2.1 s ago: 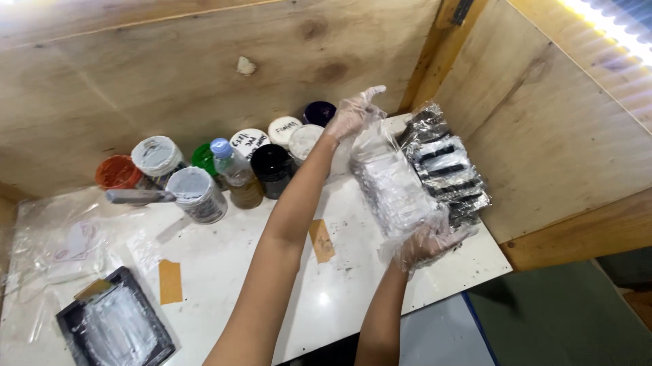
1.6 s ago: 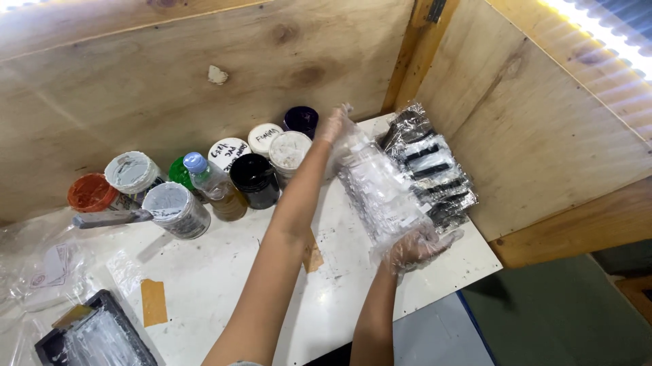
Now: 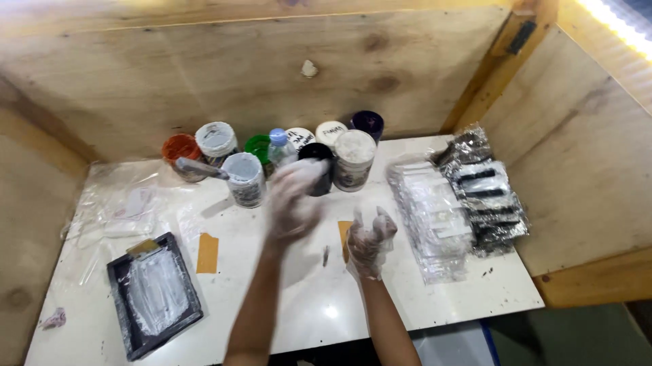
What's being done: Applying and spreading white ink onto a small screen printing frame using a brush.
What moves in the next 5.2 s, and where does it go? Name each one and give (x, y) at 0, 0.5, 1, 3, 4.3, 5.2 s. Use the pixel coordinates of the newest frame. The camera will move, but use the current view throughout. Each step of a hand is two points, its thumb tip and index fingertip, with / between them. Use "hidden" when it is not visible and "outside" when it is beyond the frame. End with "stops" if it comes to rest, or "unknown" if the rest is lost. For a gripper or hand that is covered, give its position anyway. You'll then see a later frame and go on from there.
black screen printing frame: (155, 295) (155, 295) (167, 294) (372, 251) stops
small tan squeegee: (143, 247) (143, 247) (154, 247) (366, 211) stops
left hand: (335, 187)/(321, 166) (139, 303)/(111, 310) (107, 346)/(101, 326) (208, 238)/(205, 237) (276, 240)/(270, 230) (250, 256)/(244, 255)
right hand: (356, 214)/(377, 217) (365, 220)/(392, 224) (376, 219)/(399, 224) (304, 253)/(319, 238) (327, 246)/(345, 217) (323, 246)/(344, 211)

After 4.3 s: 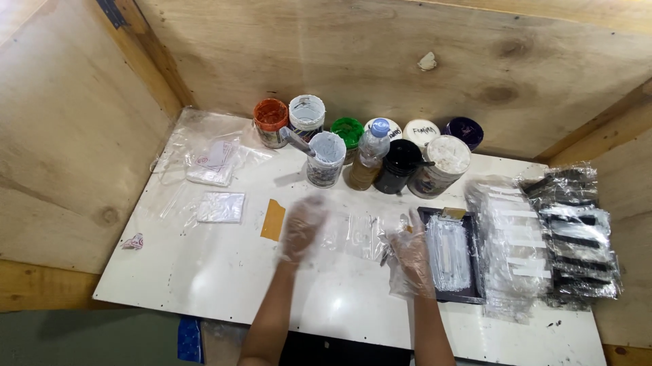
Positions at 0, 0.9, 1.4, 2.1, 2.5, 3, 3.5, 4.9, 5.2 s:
left hand: (340, 218)/(333, 206) (302, 225)/(296, 222) (328, 259)/(314, 223) (268, 233)/(264, 238) (277, 242)/(273, 241) (289, 254)/(299, 238) (302, 257)/(289, 246) (348, 289)/(330, 240) (320, 281)/(298, 236)
right hand: (387, 236)/(410, 212) (388, 237)/(416, 206) (397, 234)/(411, 208) (386, 235)/(407, 210) (384, 243)/(402, 216) (391, 234)/(405, 209) (392, 239)/(399, 217) (340, 249)/(356, 223) (340, 252)/(350, 226)

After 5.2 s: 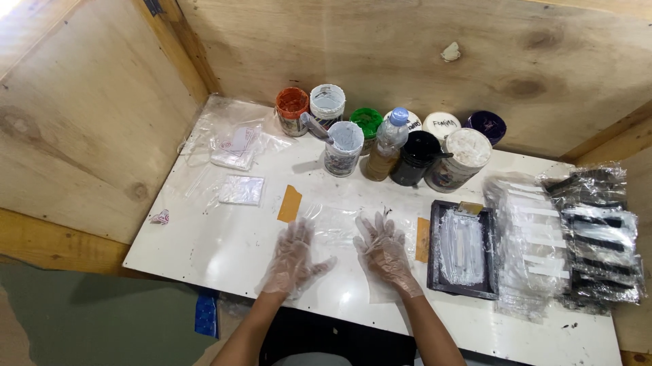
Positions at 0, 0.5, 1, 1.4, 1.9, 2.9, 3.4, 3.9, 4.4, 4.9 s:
left hand: (331, 267)/(312, 223) (354, 262)/(336, 219) (343, 242)/(320, 201) (322, 222)/(302, 199) (310, 212)/(282, 203) (354, 247)/(332, 217) (335, 235)/(315, 210) (335, 235)/(311, 210) (325, 239)/(314, 218) (337, 236)/(307, 210)
right hand: (352, 240)/(363, 217) (349, 239)/(376, 226) (361, 243)/(372, 218) (363, 245)/(373, 219) (369, 250)/(381, 219) (374, 254)/(385, 218) (373, 254)/(385, 217) (371, 255)/(384, 217) (321, 240)/(319, 208) (345, 255)/(353, 222)

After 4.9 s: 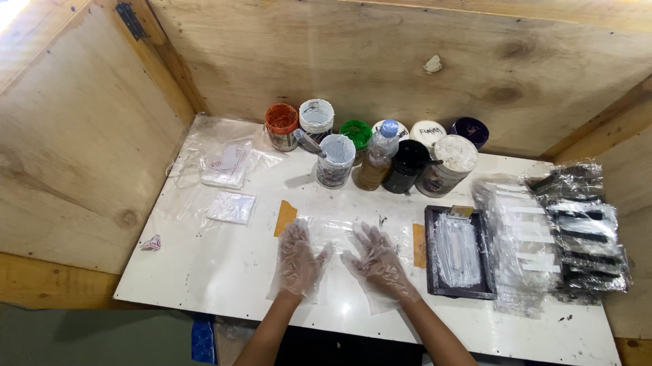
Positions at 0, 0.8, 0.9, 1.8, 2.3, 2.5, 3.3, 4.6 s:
black screen printing frame: (459, 252) (459, 252) (459, 252) (455, 250) (437, 248) (410, 246) (404, 244) (404, 246)
small tan squeegee: (461, 210) (461, 210) (461, 210) (460, 210) (443, 205) (410, 202) (403, 208) (403, 208)
left hand: (334, 248)/(302, 224) (317, 246)/(287, 222) (319, 246)/(287, 222) (346, 249)/(320, 220) (360, 254)/(335, 222) (379, 256)/(356, 223) (381, 263)/(380, 230) (314, 147)/(287, 137)
right hand: (344, 267)/(349, 233) (371, 261)/(370, 231) (378, 255)/(383, 224) (484, 264)/(490, 260) (458, 254)/(465, 254) (430, 248)/(434, 249) (429, 254)/(434, 244) (304, 154)/(307, 141)

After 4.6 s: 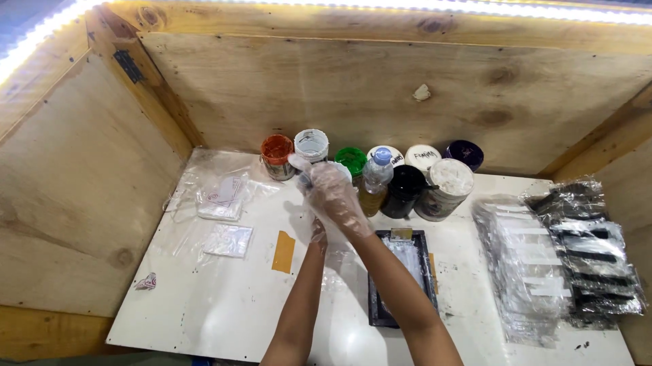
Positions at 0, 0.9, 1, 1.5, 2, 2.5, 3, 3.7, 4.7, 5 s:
open tub of white ink: (335, 183) (343, 212) (341, 214) (339, 211) (343, 213) (340, 212) (342, 209) (333, 192) stops
long ink spatula: (304, 167) (370, 215) (368, 216) (371, 216) (369, 223) (365, 231) (391, 230) (419, 218) (459, 258) (460, 260)
left hand: (310, 175)/(283, 166) (360, 222)/(325, 191) (359, 223)/(326, 191) (354, 217)/(318, 188) (357, 222)/(316, 190) (350, 222)/(315, 192) (352, 223)/(317, 189) (339, 184)/(301, 173) (310, 229)/(274, 203) (311, 232)/(283, 202)
right hand: (298, 185)/(302, 171) (352, 201)/(367, 205) (346, 208)/(361, 208) (360, 208)/(365, 205) (368, 217)/(376, 216) (363, 228)/(370, 229) (411, 230)/(415, 234) (477, 237)/(481, 237) (507, 252)/(528, 251) (510, 262)/(527, 249)

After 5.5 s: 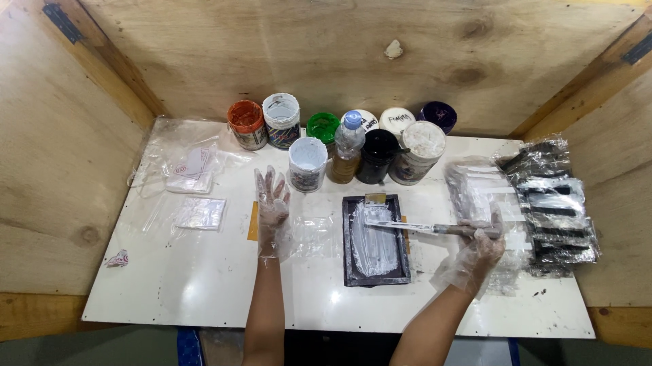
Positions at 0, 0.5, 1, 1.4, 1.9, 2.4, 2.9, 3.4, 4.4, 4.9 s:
long ink spatula: (432, 229) (432, 229) (434, 223) (432, 215) (372, 166) (322, 152) (319, 161) stops
small tan squeegee: (375, 198) (375, 198) (375, 198) (375, 198) (375, 198) (375, 198) (375, 198) (375, 198) (375, 221) (378, 254)
left hand: (284, 204)/(256, 172) (295, 197)/(264, 170) (296, 202)/(258, 170) (290, 199)/(256, 171) (294, 198)/(258, 170) (296, 196)/(267, 169) (286, 201)/(262, 170) (332, 224)/(317, 202) (362, 263)/(356, 218) (330, 210)/(351, 216)
right hand: (477, 227)/(497, 211) (476, 233)/(498, 220) (488, 232)/(497, 221) (488, 213)/(483, 216) (398, 163)/(420, 159) (305, 150)/(315, 132) (308, 180)/(330, 139) (393, 188)/(392, 170) (380, 221)/(382, 222) (388, 254)/(384, 244)

